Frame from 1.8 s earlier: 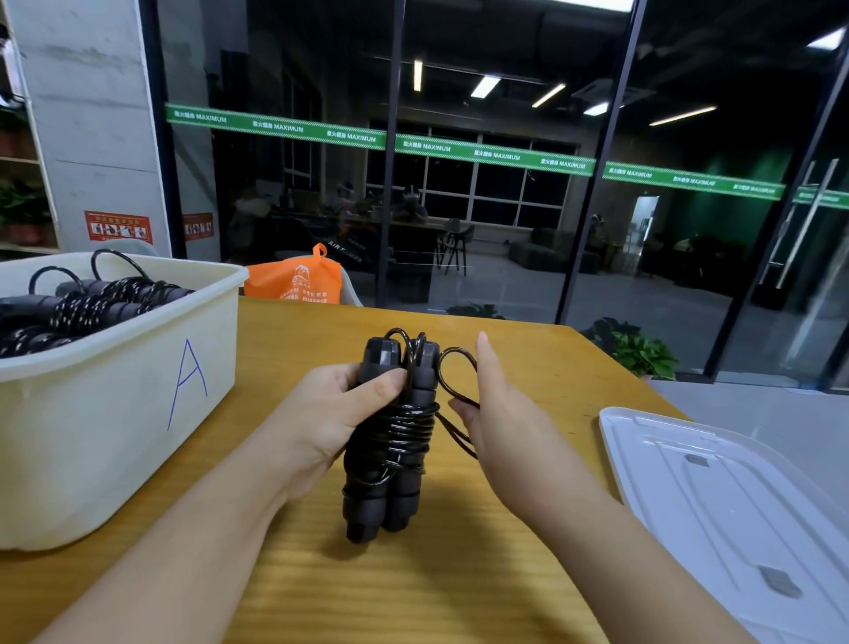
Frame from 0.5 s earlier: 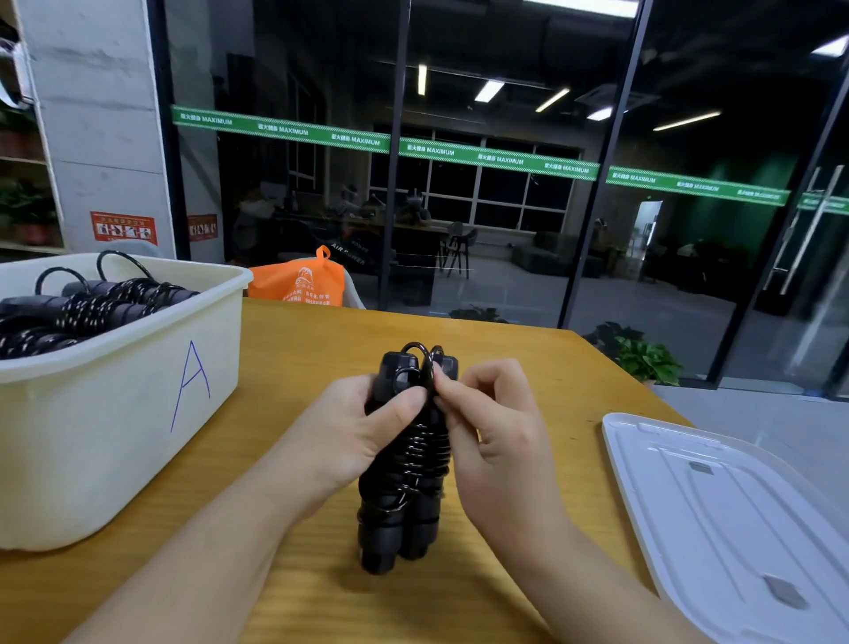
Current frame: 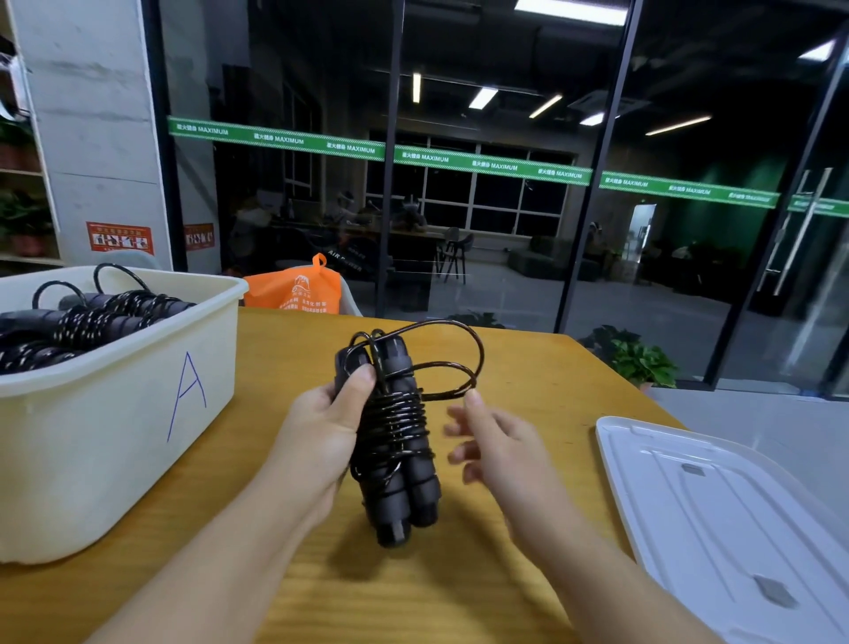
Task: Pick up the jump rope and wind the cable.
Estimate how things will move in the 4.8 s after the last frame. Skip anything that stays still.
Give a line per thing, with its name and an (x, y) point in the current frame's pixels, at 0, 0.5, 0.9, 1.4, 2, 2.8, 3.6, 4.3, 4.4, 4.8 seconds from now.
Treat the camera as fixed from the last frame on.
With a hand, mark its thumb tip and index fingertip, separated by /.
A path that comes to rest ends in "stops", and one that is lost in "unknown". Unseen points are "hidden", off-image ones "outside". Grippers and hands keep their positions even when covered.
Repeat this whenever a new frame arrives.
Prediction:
black jump rope: (390, 432) (425, 447) (431, 440) (442, 438) (443, 429) (445, 437) (471, 419) (456, 416) (461, 413) (462, 413)
left hand: (372, 365)/(396, 392) (398, 383)/(425, 400) (399, 378)/(370, 378) (393, 381)/(389, 398) (384, 368)/(353, 411) (396, 375)/(379, 434) (427, 404)/(407, 382) (421, 396)/(381, 453) (443, 392)/(392, 459) (401, 392)/(408, 430)
right hand: (459, 392)/(437, 410) (389, 471)/(404, 395) (409, 463)/(420, 369) (416, 457)/(431, 382) (413, 445)/(439, 397) (418, 457)/(437, 398) (447, 434)/(458, 389) (427, 441)/(475, 352) (429, 438)/(471, 363) (435, 437)/(451, 415)

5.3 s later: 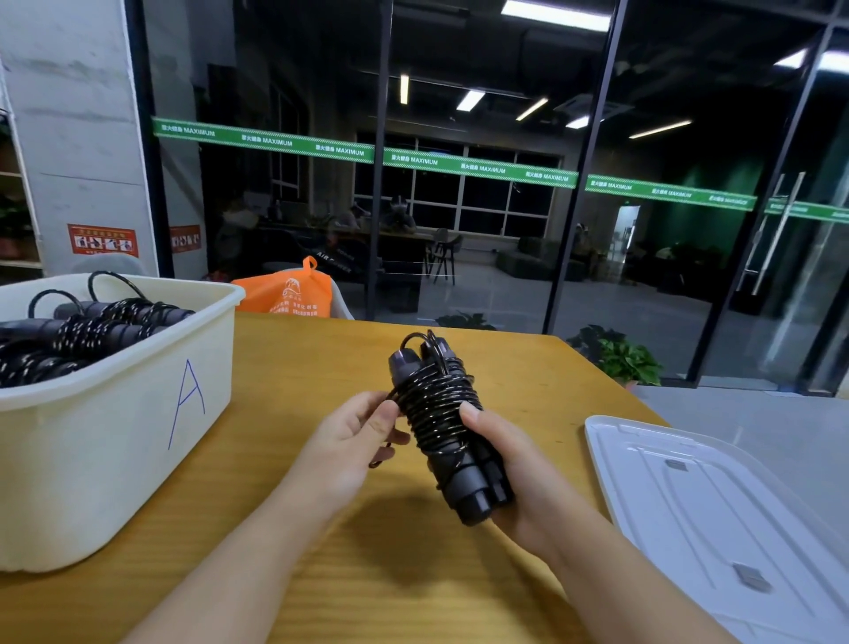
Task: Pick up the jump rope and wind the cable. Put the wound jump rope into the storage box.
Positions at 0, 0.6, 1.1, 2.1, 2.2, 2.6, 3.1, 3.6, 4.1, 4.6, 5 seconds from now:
black jump rope: (444, 420) (427, 447) (449, 441) (517, 370) (519, 346) (454, 273) (436, 274) (453, 278) (439, 283) (374, 282) (359, 313)
white storage box marked A: (111, 414) (111, 414) (111, 414) (244, 388) (276, 384) (348, 390) (412, 411) stops
black jump rope: (32, 367) (32, 367) (32, 367) (190, 344) (218, 337) (287, 335) (354, 365) (355, 358) (383, 351) (383, 361) (383, 361)
left hand: (396, 402)/(412, 393) (398, 378)/(410, 397) (302, 326)/(290, 300) (379, 356)/(363, 327) (381, 352)/(376, 325) (416, 381)/(440, 353) (383, 324)/(400, 321) (395, 365)/(359, 366) (419, 335)/(399, 351) (330, 262)/(355, 345) (326, 236)/(356, 332)
right hand: (445, 419)/(426, 422) (417, 422)/(379, 449) (433, 428)/(418, 433) (532, 353)/(470, 365) (535, 327)/(478, 349) (478, 244)/(441, 282) (429, 243)/(424, 272) (454, 251)/(444, 279) (438, 251)/(426, 284) (376, 249)/(366, 272) (340, 260)/(366, 292)

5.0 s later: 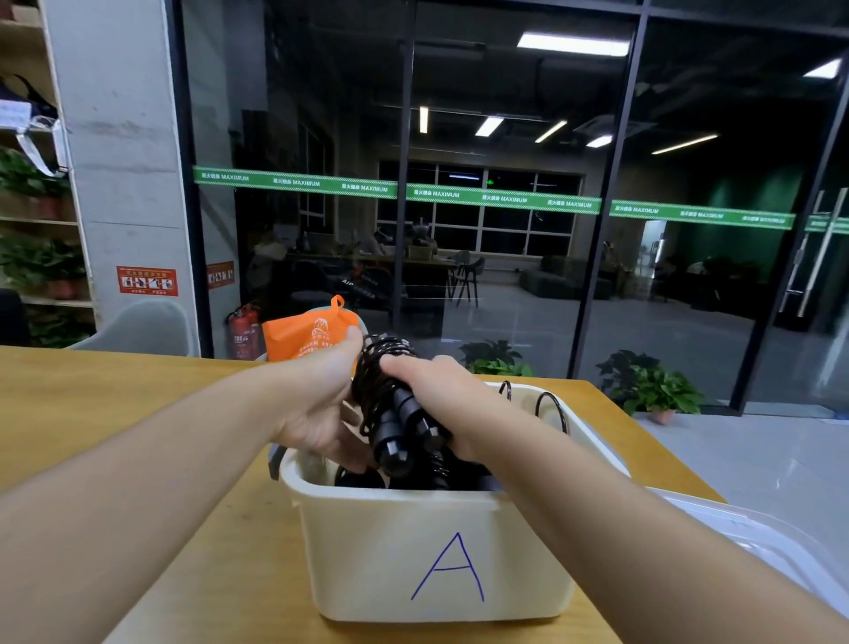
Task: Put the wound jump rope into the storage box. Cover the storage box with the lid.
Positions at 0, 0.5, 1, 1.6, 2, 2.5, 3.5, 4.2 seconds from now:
black jump rope: (394, 405) (375, 436) (364, 456) (351, 463) (347, 465) (346, 467) stops
white storage box marked A: (450, 511) (450, 511) (450, 511) (450, 511) (450, 511) (449, 516) (448, 525) (449, 536)
white plastic lid with grey handle: (749, 547) (749, 547) (749, 547) (749, 547) (749, 547) (749, 547) outside (713, 423)
black jump rope: (427, 473) (427, 473) (427, 473) (406, 455) (405, 451) (420, 475) stops
left hand: (361, 326)/(390, 416) (409, 381)/(398, 402) (401, 419)/(363, 415) (376, 449)/(387, 422) (379, 446)/(394, 409) (428, 412)/(419, 432) (471, 442)/(469, 429) (444, 377)/(360, 285)
right hand: (376, 357)/(399, 377) (363, 400)/(381, 404) (399, 448)/(388, 397) (403, 442)/(391, 389) (415, 427)/(406, 426) (476, 398)/(446, 389) (641, 613)/(678, 640) (637, 363)/(630, 369)

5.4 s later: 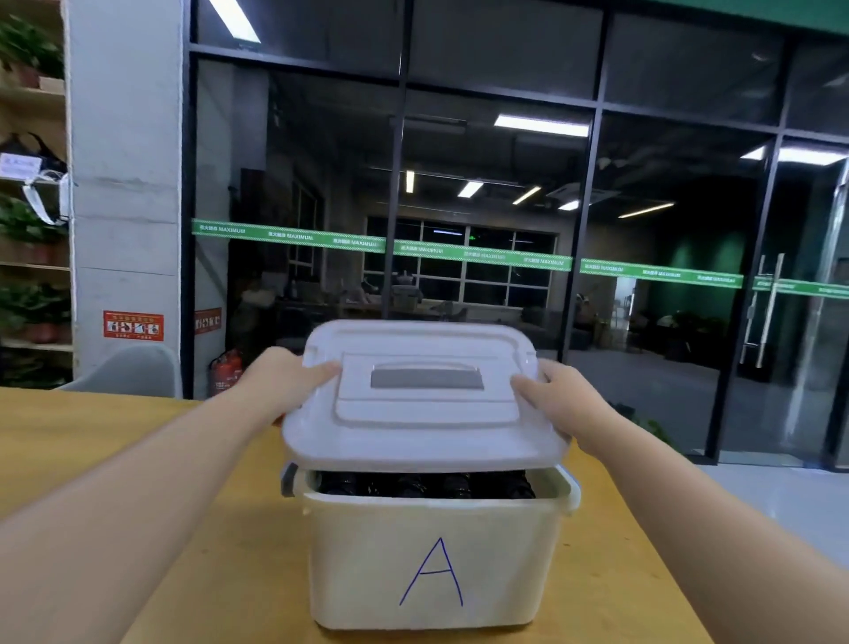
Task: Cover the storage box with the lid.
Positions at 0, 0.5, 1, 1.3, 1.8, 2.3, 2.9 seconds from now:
white plastic lid with grey handle: (424, 394) (448, 449) (429, 455) (428, 457) (431, 457) (432, 457) (434, 464)
left hand: (336, 358)/(313, 389) (352, 414)/(334, 435) (327, 437)/(324, 428) (340, 421)/(337, 402) (342, 441)/(320, 448) (334, 424)/(309, 435) (356, 429)/(364, 402)
right hand: (513, 374)/(517, 387) (540, 442)/(548, 455) (532, 438)/(533, 451) (528, 436)/(519, 431) (513, 443)/(536, 468) (522, 440)/(546, 461) (498, 431)/(490, 408)

